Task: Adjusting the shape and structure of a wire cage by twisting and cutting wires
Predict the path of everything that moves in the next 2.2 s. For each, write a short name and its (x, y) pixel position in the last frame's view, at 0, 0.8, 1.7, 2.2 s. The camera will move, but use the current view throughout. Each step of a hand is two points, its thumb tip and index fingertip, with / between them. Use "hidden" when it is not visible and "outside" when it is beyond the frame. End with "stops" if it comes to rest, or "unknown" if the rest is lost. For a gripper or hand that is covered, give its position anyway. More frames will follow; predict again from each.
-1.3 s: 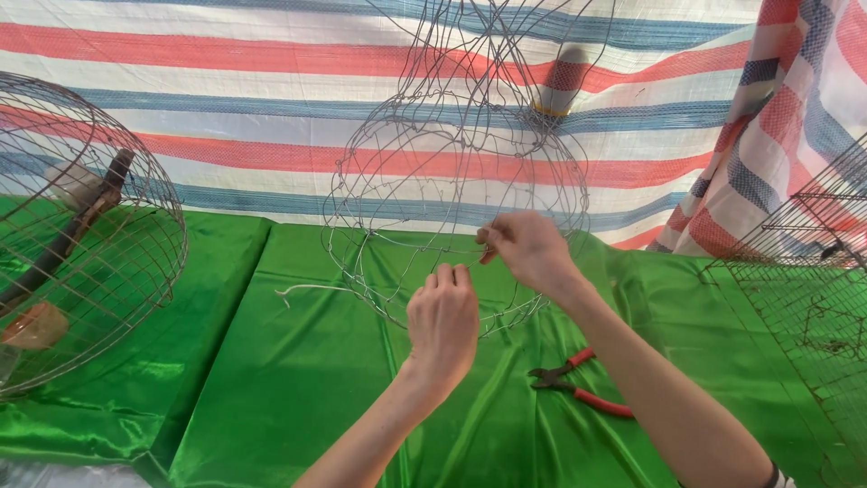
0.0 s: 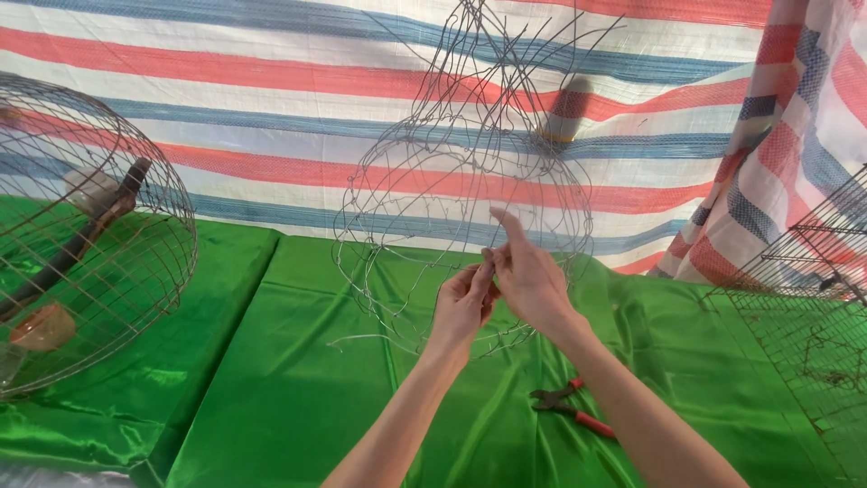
left hand: (490, 264)/(505, 272) (490, 277)/(511, 269) (495, 285)/(515, 273) (495, 286)/(512, 278)
right hand: (499, 255)/(493, 208) (514, 179)/(487, 186) (510, 196)/(480, 206) (518, 197)/(489, 209)

